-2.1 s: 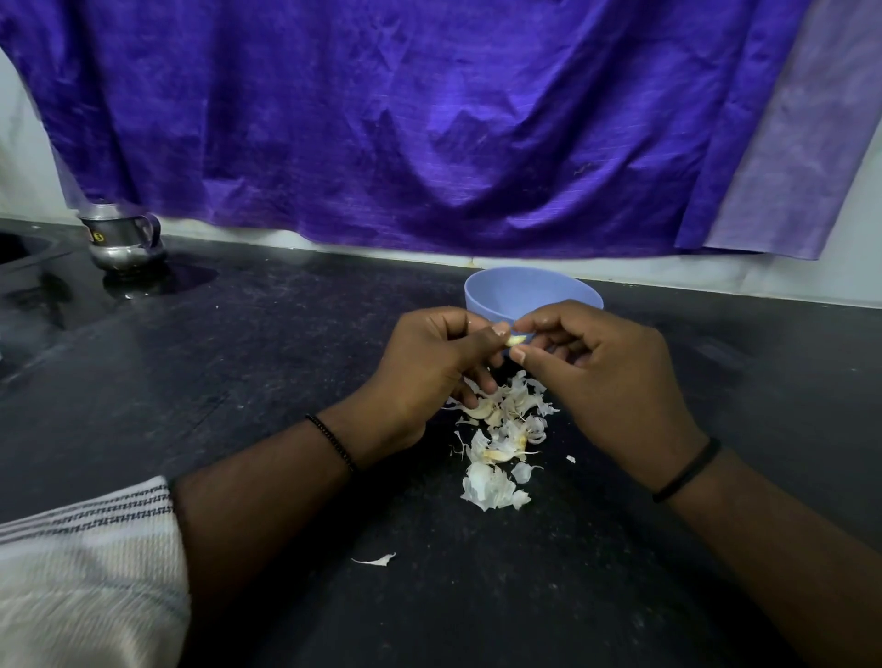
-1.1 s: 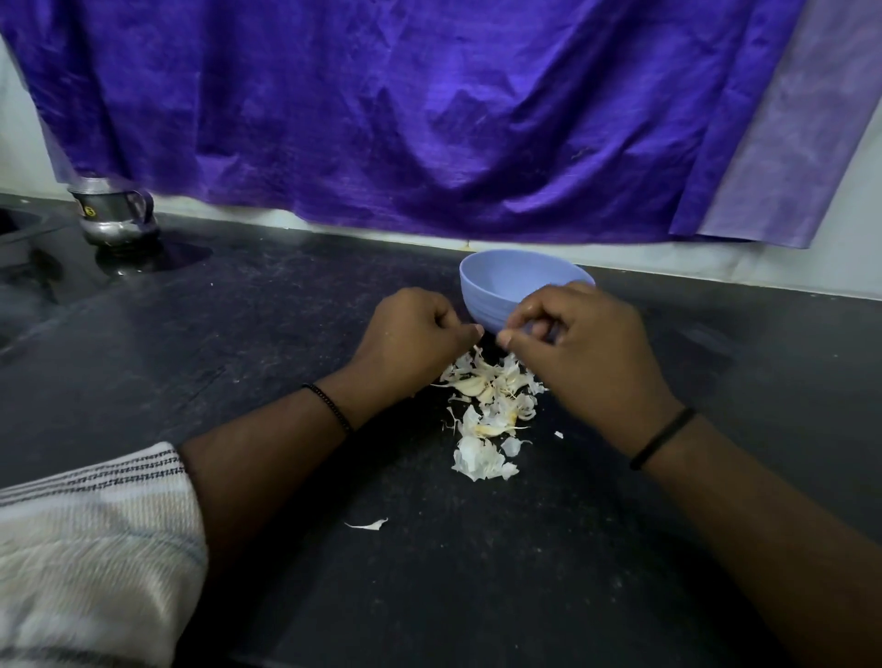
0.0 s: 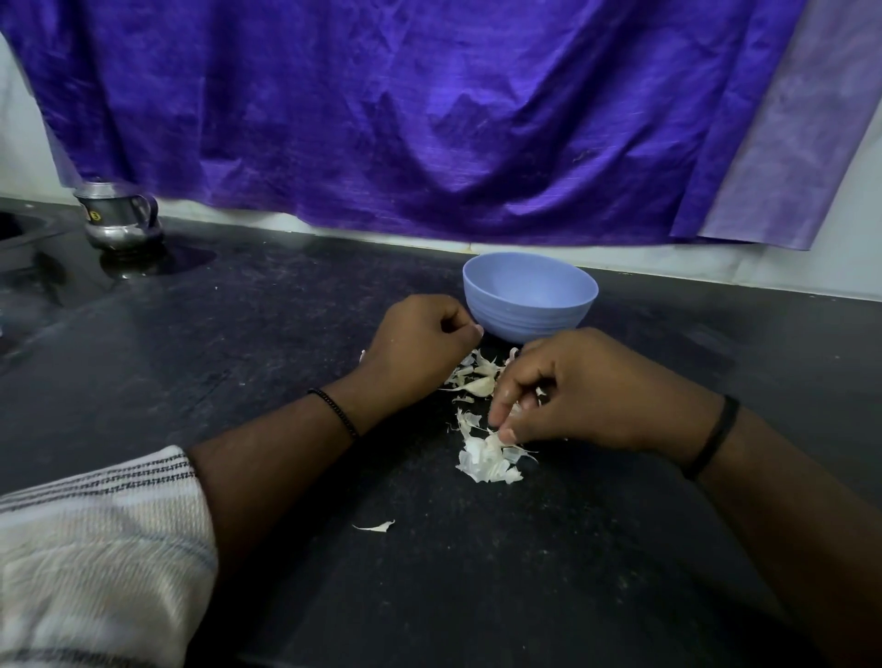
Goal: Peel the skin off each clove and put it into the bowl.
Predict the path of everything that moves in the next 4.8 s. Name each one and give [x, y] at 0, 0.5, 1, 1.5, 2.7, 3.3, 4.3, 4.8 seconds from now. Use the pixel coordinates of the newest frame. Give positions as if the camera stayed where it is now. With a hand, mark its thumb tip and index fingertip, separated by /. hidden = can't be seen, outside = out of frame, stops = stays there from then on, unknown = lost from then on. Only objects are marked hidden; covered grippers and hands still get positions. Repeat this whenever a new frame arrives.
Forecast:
pale curved garlic clove: [502, 430] [510, 350] [514, 334] [508, 329] [515, 310] [522, 327] [507, 302] [516, 300]
left hand: [477, 324]/[470, 339] [486, 297]/[481, 326] [511, 318]/[503, 361] [498, 310]/[498, 361] [505, 298]/[523, 348] [512, 322]/[520, 320] [491, 303]/[504, 288] [500, 308]/[505, 295]
right hand: [496, 436]/[487, 420] [506, 355]/[508, 348] [517, 334]/[516, 328] [503, 336]/[518, 330] [519, 303]/[532, 315] [518, 306]/[528, 311] [508, 322]/[518, 308] [523, 306]/[517, 297]

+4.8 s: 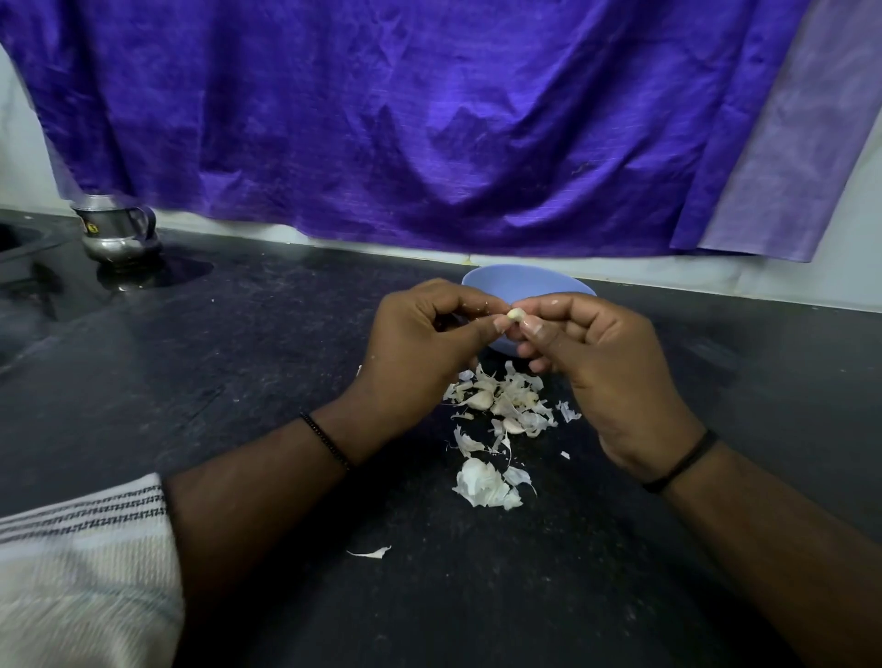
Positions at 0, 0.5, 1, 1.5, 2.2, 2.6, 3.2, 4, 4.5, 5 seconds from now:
left hand: [500, 323]/[505, 310] [496, 323]/[501, 322] [492, 319]/[498, 326] [496, 323]/[501, 327] [505, 320]/[506, 325] [499, 327]/[514, 336] [493, 326]/[500, 331] [515, 327]/[521, 296] [507, 328]/[516, 306] [503, 333]/[521, 341]
right hand: [523, 322]/[517, 312] [515, 327]/[514, 323] [520, 326]/[512, 319] [526, 325]/[511, 323] [524, 326]/[515, 322] [518, 331]/[511, 325] [523, 324]/[509, 320] [532, 311]/[508, 330] [528, 316]/[522, 308] [531, 321]/[532, 320]

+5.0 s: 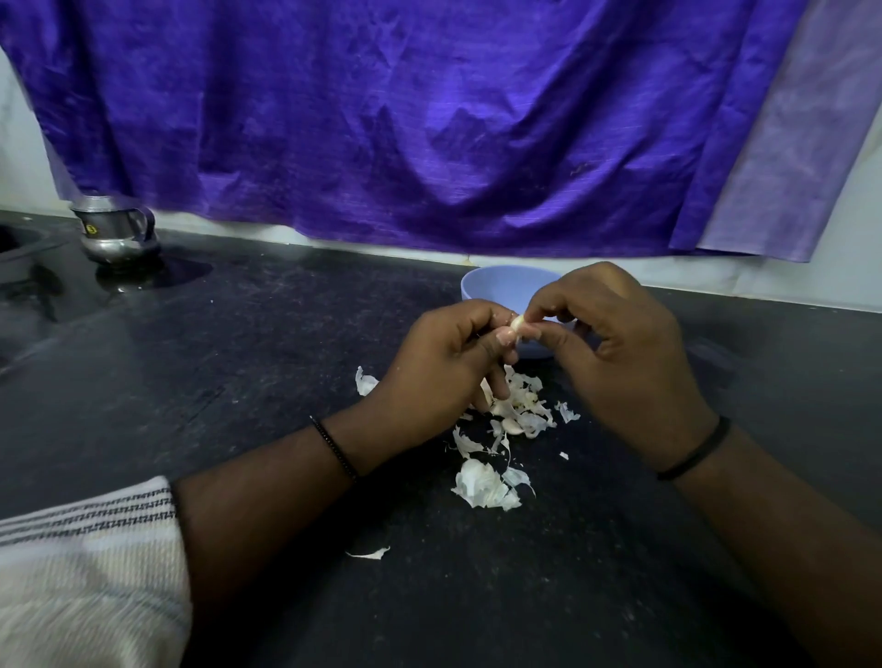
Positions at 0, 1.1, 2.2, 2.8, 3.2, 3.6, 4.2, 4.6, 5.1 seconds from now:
pale curved garlic clove: [517, 325] [513, 340] [508, 345] [496, 324] [512, 324] [519, 333] [504, 333] [502, 340] [496, 331]
left hand: [502, 334]/[520, 342] [507, 339]/[517, 357] [504, 338]/[506, 357] [488, 321]/[489, 344] [495, 324]/[499, 330] [515, 337]/[516, 341] [491, 331]/[502, 347] [496, 331]/[497, 354] [485, 327]/[505, 336]
right hand: [530, 322]/[531, 321] [522, 321]/[526, 331] [519, 327]/[513, 331] [518, 324]/[520, 323] [506, 335]/[511, 334] [520, 342]/[522, 347] [518, 340]/[517, 348] [509, 345]/[515, 355] [522, 339]/[520, 354]

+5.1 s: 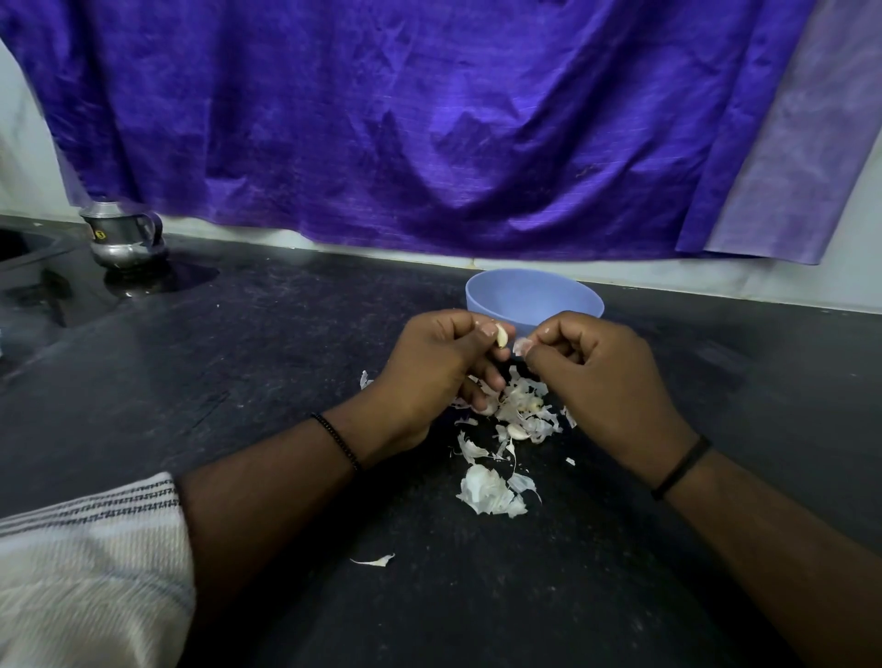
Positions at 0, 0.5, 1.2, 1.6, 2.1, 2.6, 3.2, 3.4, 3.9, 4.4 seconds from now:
pale curved garlic clove: [502, 335] [506, 338] [512, 342] [507, 339] [515, 333] [516, 332] [516, 332] [516, 336] [515, 349] [508, 355]
left hand: [490, 331]/[510, 340] [494, 337]/[510, 340] [499, 348]/[521, 359] [503, 347]/[512, 336] [501, 338]/[506, 335] [502, 340]/[514, 329] [507, 334]/[509, 334] [507, 336]/[512, 336] [512, 348]/[500, 361] [499, 359]/[497, 368]
right hand: [527, 343]/[525, 358] [509, 351]/[518, 341] [506, 364]/[521, 340] [520, 347]/[508, 327] [517, 346]/[519, 336] [520, 332]/[521, 329] [529, 326]/[521, 332] [522, 330]/[521, 336] [514, 348]/[507, 347] [507, 353]/[503, 350]

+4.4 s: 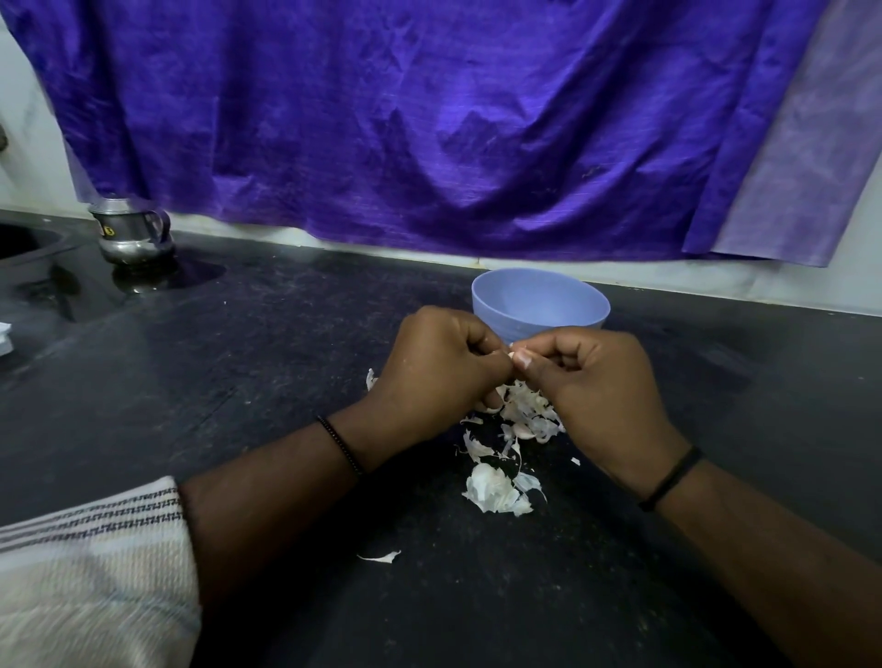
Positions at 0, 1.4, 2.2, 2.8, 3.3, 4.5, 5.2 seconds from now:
pale curved garlic clove: [514, 354] [517, 355] [520, 352] [517, 354] [527, 336] [547, 330] [519, 319]
left hand: [505, 358]/[503, 367] [497, 354]/[502, 366] [505, 355]/[504, 361] [500, 355]/[497, 362] [500, 352]/[502, 355] [488, 384]/[490, 386] [506, 320]/[509, 314]
right hand: [514, 352]/[509, 350] [522, 354]/[512, 358] [532, 344]/[515, 351] [517, 356]/[514, 347] [528, 338]/[514, 337] [550, 328]/[557, 317] [524, 325]/[526, 312]

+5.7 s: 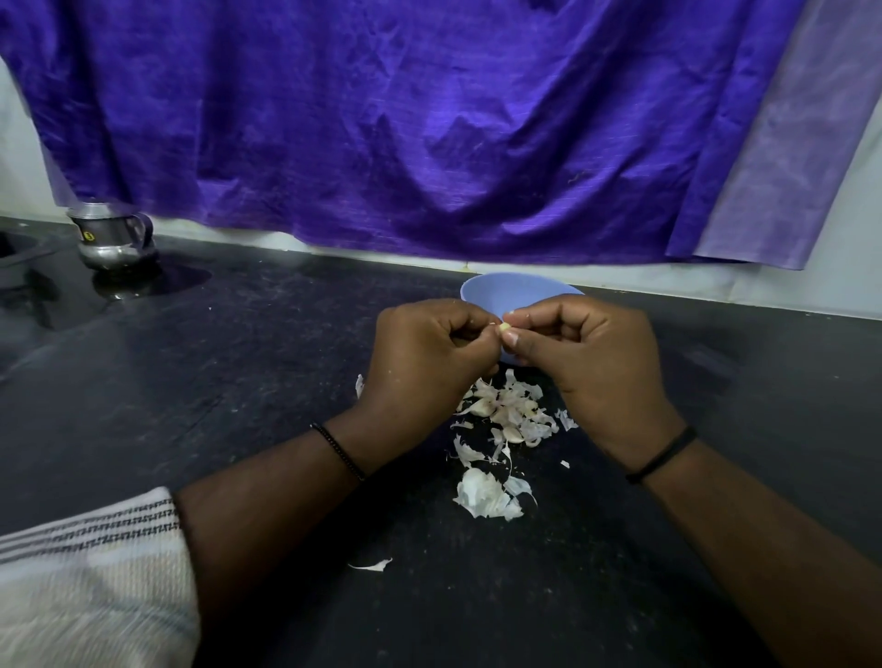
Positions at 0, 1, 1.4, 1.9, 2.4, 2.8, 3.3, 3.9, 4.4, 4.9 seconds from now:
pale curved garlic clove: [504, 328] [518, 326] [516, 325] [520, 333] [509, 324] [511, 332] [509, 342] [508, 343] [524, 333] [546, 300]
left hand: [491, 328]/[501, 331] [498, 334]/[503, 334] [498, 332]/[507, 326] [502, 339]/[514, 330] [495, 330]/[506, 325] [497, 330]/[507, 333] [498, 340]/[501, 352] [493, 341]/[493, 352] [482, 341]/[482, 357] [481, 363]/[476, 378]
right hand: [503, 335]/[509, 319] [528, 330]/[523, 314] [520, 339]/[520, 320] [517, 339]/[520, 331] [515, 328]/[513, 321] [515, 335]/[510, 319] [516, 339]/[509, 327] [516, 341]/[504, 329] [527, 334]/[522, 319] [547, 299]/[555, 292]

